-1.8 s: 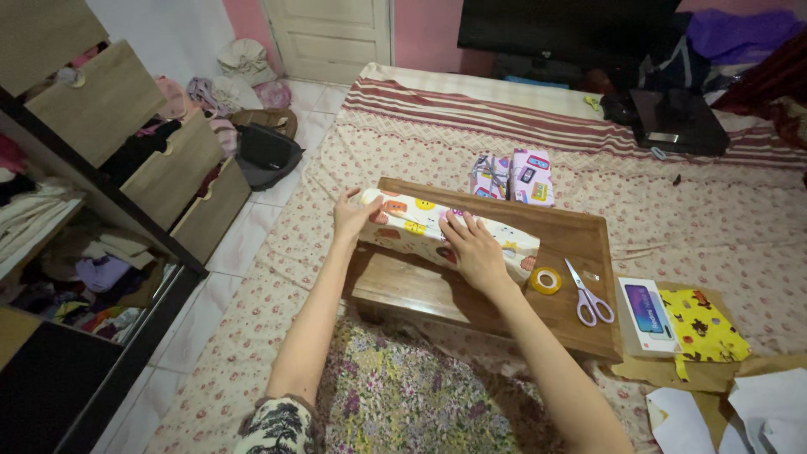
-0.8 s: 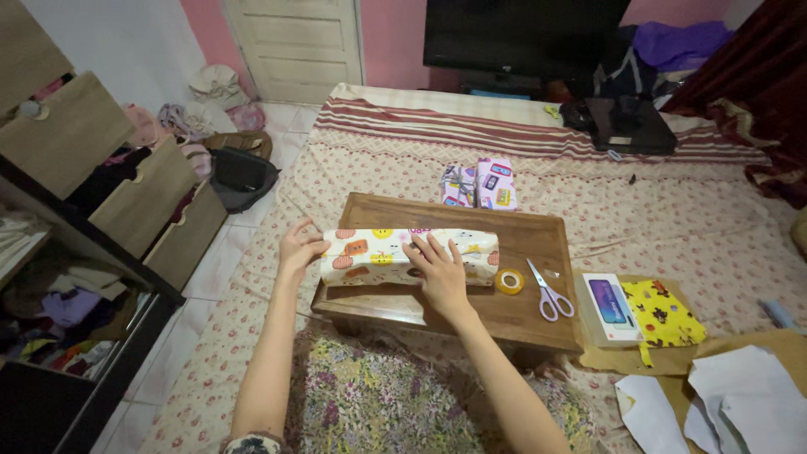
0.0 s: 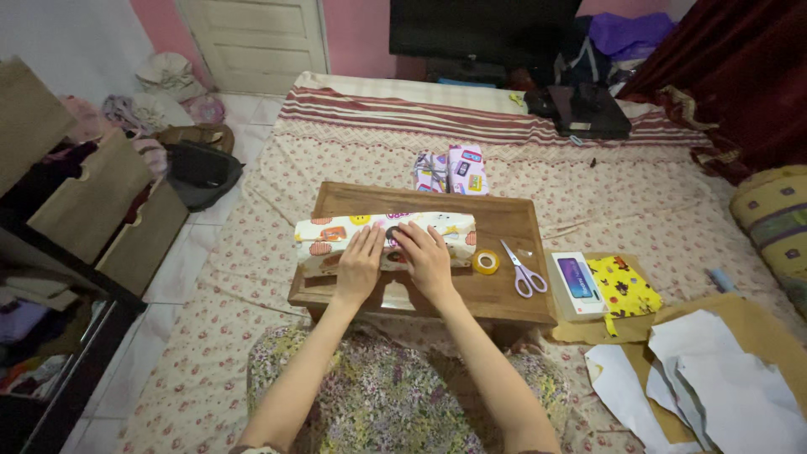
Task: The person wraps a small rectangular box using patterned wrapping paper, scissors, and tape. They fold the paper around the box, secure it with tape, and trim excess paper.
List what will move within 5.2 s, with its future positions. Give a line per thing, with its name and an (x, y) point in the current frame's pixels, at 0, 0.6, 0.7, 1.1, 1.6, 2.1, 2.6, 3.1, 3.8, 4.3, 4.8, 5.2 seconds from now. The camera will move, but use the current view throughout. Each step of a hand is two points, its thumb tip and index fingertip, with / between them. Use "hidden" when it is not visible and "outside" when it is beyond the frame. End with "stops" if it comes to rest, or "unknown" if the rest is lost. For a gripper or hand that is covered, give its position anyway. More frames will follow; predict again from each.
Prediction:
yellow tape roll: (485, 261) (485, 261) (485, 261) (488, 267) (485, 264) (430, 255) (407, 253) (401, 260) (400, 258) (406, 252) (405, 255) (399, 260)
left hand: (377, 252)/(381, 228) (381, 244)/(379, 235) (381, 242)/(379, 237) (397, 227)/(380, 232) (389, 235)/(396, 219) (395, 235)/(402, 228) (398, 247)/(404, 235) (398, 250)/(402, 241) stops
right hand: (402, 250)/(396, 232) (399, 249)/(402, 231) (405, 249)/(406, 232) (489, 261)/(507, 259) (492, 269)/(502, 266) (425, 268)/(448, 248) (397, 266)/(410, 231) (393, 273)/(403, 249) (395, 274)/(410, 259) (412, 263)/(414, 251) (411, 266)/(412, 253) (413, 264)/(411, 257)

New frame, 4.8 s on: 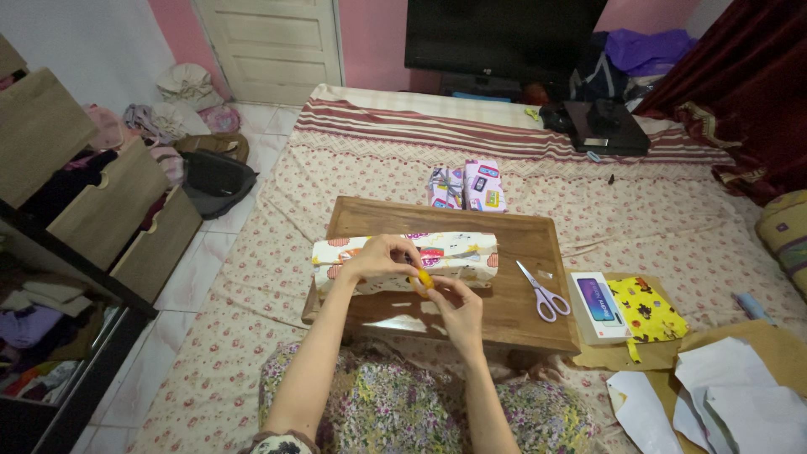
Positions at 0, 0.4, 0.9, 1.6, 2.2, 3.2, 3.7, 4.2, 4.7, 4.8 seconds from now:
left hand: (415, 275)/(416, 266) (415, 275)/(418, 266) (416, 271)/(418, 265) (408, 256)/(417, 252) (411, 251)/(409, 252) (407, 249)/(403, 247) (408, 251)/(403, 247) (401, 258)/(415, 254) (397, 274)/(409, 248) (395, 275)/(404, 243)
right hand: (430, 291)/(431, 278) (432, 289)/(430, 282) (435, 280)/(436, 281) (424, 254)/(423, 248) (417, 251)/(421, 245) (409, 285)/(424, 274) (406, 284)/(420, 277) (407, 289)/(419, 284) stops

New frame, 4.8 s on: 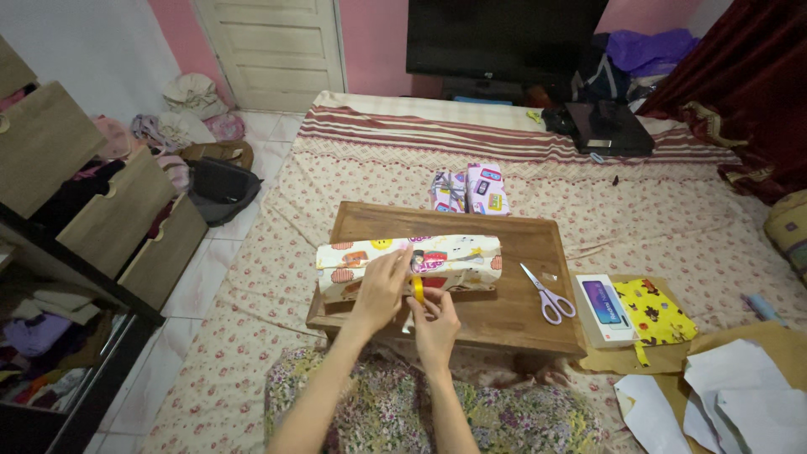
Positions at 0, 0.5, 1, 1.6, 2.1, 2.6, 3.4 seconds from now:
lilac-handled scissors: (547, 295) (547, 295) (547, 295) (547, 295) (547, 295) (555, 310) (442, 275)
left hand: (399, 281)/(407, 249) (412, 292)/(407, 281) (417, 288)/(418, 280) (406, 284)/(415, 279) (415, 288)/(416, 281) stops
right hand: (411, 299)/(423, 291) (415, 310)/(421, 285) (422, 284)/(413, 252) (444, 283)/(418, 255) (533, 284)/(546, 262) (557, 324)/(567, 320) (473, 288)/(474, 278)

